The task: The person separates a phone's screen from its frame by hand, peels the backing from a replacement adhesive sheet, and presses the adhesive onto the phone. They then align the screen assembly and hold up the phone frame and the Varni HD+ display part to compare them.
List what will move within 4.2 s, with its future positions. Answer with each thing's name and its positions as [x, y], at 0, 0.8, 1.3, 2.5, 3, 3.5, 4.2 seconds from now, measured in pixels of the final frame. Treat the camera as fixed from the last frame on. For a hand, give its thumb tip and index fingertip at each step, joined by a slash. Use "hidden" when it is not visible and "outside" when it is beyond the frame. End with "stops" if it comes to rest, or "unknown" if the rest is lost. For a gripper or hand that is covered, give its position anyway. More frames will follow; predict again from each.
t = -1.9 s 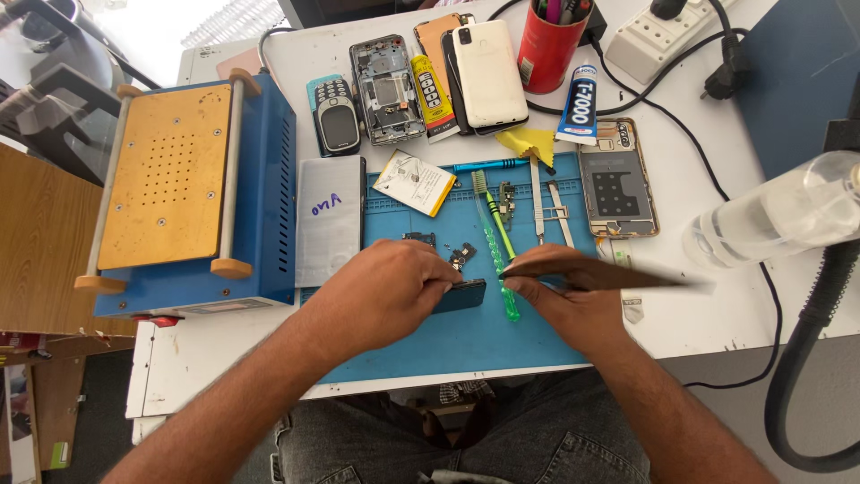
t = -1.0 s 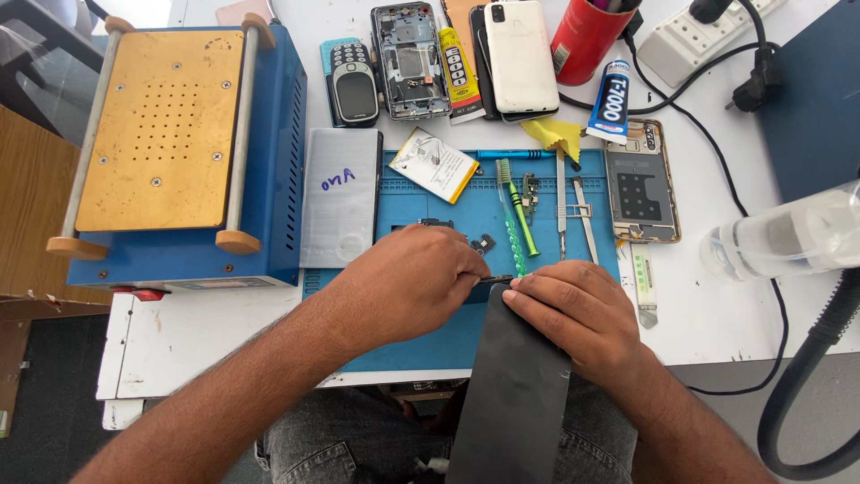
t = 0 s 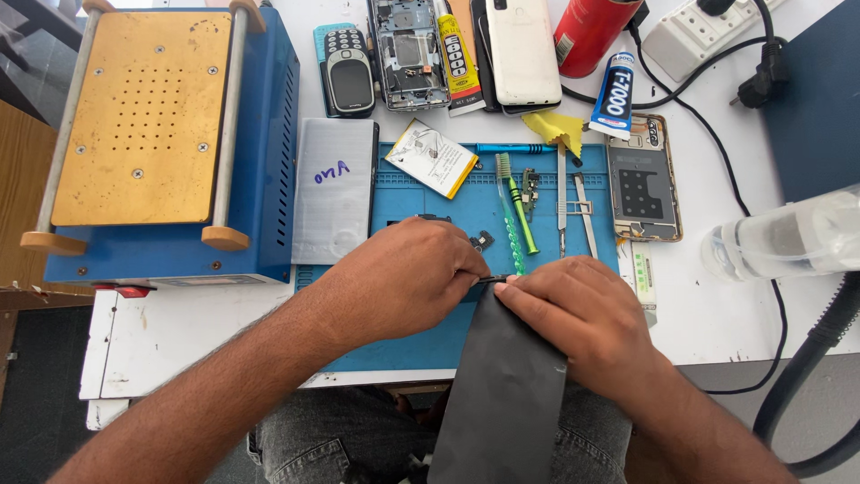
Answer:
dark smartphone with screen and frame: [477, 286] [476, 287] [475, 286] [471, 283] [468, 282] [468, 282] [459, 284]
black Varni plastic sheet: [504, 390] [531, 390] [508, 389] [509, 383] [591, 336] [672, 187] [524, 394]
left hand: [472, 280]/[477, 285] [467, 282]/[478, 285] [466, 279]/[474, 284] [458, 271]/[475, 275] [454, 269]/[474, 270] [456, 269]/[476, 268] [443, 268]/[488, 252]
right hand: [514, 324]/[505, 288] [531, 322]/[510, 288] [517, 315]/[504, 292] [522, 304]/[511, 284] [529, 306]/[514, 266] [586, 277]/[596, 263] [520, 310]/[503, 292]

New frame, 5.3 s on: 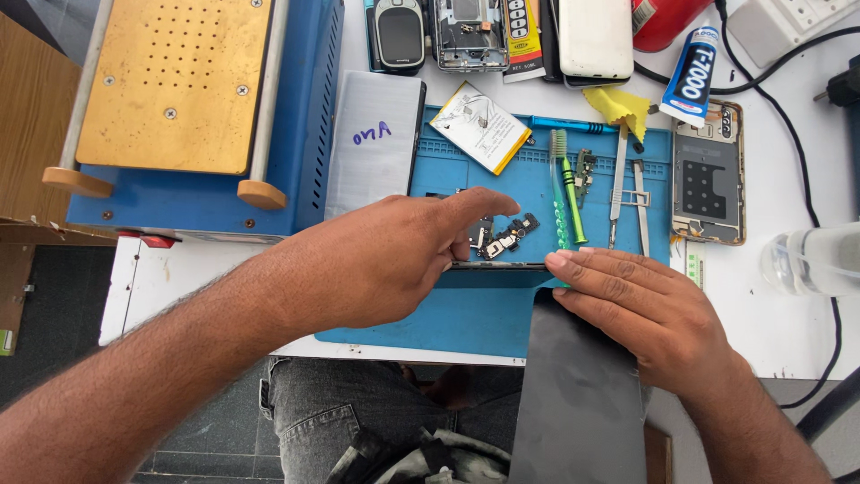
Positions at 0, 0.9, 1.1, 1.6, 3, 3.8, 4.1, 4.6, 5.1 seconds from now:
dark smartphone with screen and frame: [473, 274] [507, 274] [505, 272] [500, 274] [479, 271] [499, 274] [498, 272] [486, 267] [488, 263]
black Varni plastic sheet: [580, 393] [745, 308] [745, 287] [707, 337] [671, 344] [729, 192] [716, 191] stops
metal scalpel: [618, 181] [618, 181] [618, 181] [618, 181] [618, 181] [618, 181] [618, 181] [619, 175] [649, 215]
left hand: [441, 246]/[507, 203] [433, 280]/[480, 285] [433, 282]/[475, 287] [430, 293]/[465, 290] [543, 311]/[544, 276] [537, 316]/[546, 279] [538, 315]/[548, 275] [533, 314]/[541, 273] [525, 309]/[533, 264]
right hand: [572, 307]/[561, 291] [613, 293]/[606, 274] [599, 296]/[599, 268] [585, 295]/[583, 274] [608, 304]/[599, 275] [719, 260]/[770, 232] [732, 272]/[778, 242] [625, 216]/[645, 218] [680, 237]/[701, 188]

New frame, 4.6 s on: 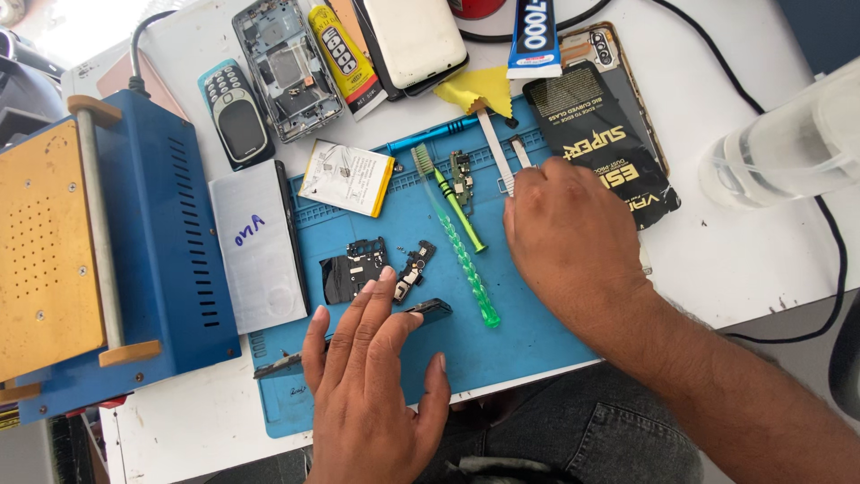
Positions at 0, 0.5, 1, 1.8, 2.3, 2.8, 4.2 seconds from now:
dark smartphone with screen and frame: [352, 340] [357, 333] [360, 328] [348, 321] [345, 316] stops
metal scalpel: [500, 161] [542, 195] [608, 334] [553, 358] [504, 356] [504, 358] [510, 340]
left hand: [432, 364]/[413, 323] [427, 358]/[407, 314] [430, 355]/[411, 311] [429, 347]/[409, 301] [425, 341]/[407, 294] [419, 334]/[408, 297] [405, 321]/[406, 294]
right hand: [509, 210]/[535, 201] [562, 218]/[571, 149] [534, 320]/[539, 305] [476, 326]/[478, 312] [462, 333]/[457, 314] [445, 318]/[452, 305] [440, 303]/[443, 294]

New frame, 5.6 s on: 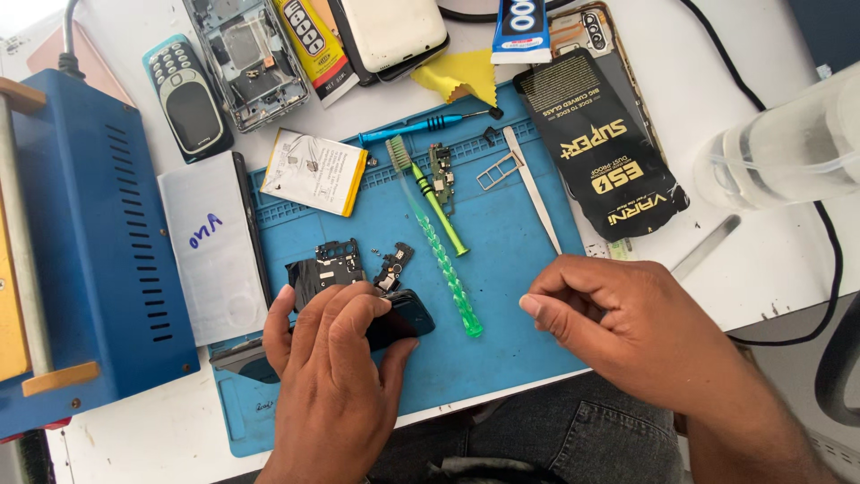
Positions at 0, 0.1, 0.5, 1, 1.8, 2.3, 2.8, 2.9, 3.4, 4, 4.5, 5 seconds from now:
dark smartphone with screen and frame: [327, 340] [324, 341] [320, 349] [314, 355] [293, 360] [275, 391] [311, 388] [311, 388] [311, 367] [320, 376] [337, 375] [273, 410]
black Varni plastic sheet: [599, 145] [599, 145] [595, 143] [657, 111] [523, 217] [608, 249] [631, 360] [583, 370] [406, 410] [406, 397] [436, 295] outside
left hand: [409, 348]/[379, 306] [409, 349]/[378, 305] [408, 354]/[380, 312] [401, 359]/[377, 320] [368, 370]/[290, 328] [359, 437]/[220, 346] [409, 398]/[254, 358] [409, 393]/[253, 355] [403, 390]/[267, 355] [411, 390]/[277, 344] [399, 392]/[276, 350] [357, 417]/[206, 411]
right hand: [528, 304]/[543, 314] [537, 307]/[544, 304] [619, 223]/[649, 183] [697, 232]/[695, 211] [448, 318]/[419, 292] [465, 360]/[437, 325] [431, 374]/[439, 324] [419, 380]/[419, 334] [416, 407]/[376, 363] [407, 414]/[374, 349] [412, 397]/[386, 354] outside/[287, 436]

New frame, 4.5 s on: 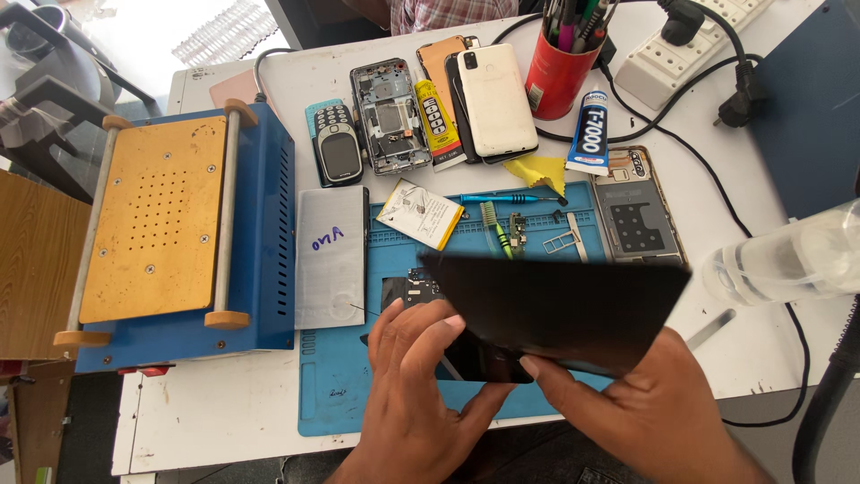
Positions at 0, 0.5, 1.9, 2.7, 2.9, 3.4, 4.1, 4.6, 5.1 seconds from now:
dark smartphone with screen and frame: [470, 358] [436, 368] [417, 395] [421, 345] [421, 346] [411, 348] [435, 369] [422, 375] [430, 373]
black Varni plastic sheet: [558, 312] [493, 403] [623, 404] [637, 235] [612, 180] [632, 193] stops
metal scalpel: [701, 335] [701, 335] [701, 335] [701, 335] [701, 335] [701, 335] [707, 403] [750, 426] [735, 413]
left hand: [500, 386]/[451, 326] [476, 393]/[415, 351] [468, 408]/[366, 391] [470, 370]/[382, 330] [467, 368]/[383, 328] [460, 372]/[370, 323] [482, 395]/[403, 361] [469, 397]/[384, 361] [474, 395]/[385, 361]
right hand: [530, 378]/[523, 343] [512, 430]/[474, 374] [500, 414]/[495, 375] [518, 347]/[524, 321] [557, 292]/[585, 260] [681, 319]/[687, 315] [680, 382]/[728, 386] [701, 398]/[709, 402] [727, 387]/[779, 345]

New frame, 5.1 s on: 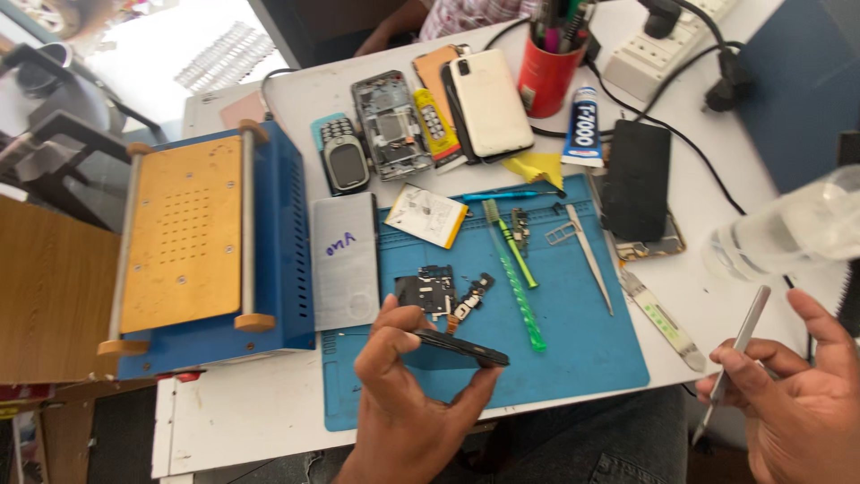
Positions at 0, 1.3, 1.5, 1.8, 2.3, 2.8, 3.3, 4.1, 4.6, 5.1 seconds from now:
dark smartphone with screen and frame: [453, 351] [449, 336] [442, 342] [440, 342] [441, 331] [436, 330] [428, 326] [428, 325] [426, 317] [423, 334]
metal scalpel: [732, 360] [559, 353] [504, 368] [512, 389] [477, 353] [482, 367] [486, 360] [452, 345] [482, 353] [557, 326]
left hand: [495, 371]/[413, 340] [491, 360]/[411, 326] [489, 361]/[405, 335] [488, 359]/[406, 339] [489, 345]/[408, 335] [484, 346]/[406, 338] [482, 342]/[402, 334] [477, 342]/[401, 334] [477, 336]/[401, 326] [479, 342]/[395, 339]
right hand: [735, 356]/[783, 313] [551, 367]/[550, 339] [506, 399]/[508, 375] [494, 393]/[502, 371] [474, 384]/[490, 364] [472, 378]/[490, 357] [465, 359]/[484, 341] [459, 369]/[477, 356] [462, 348]/[478, 333] [475, 348]/[491, 336]

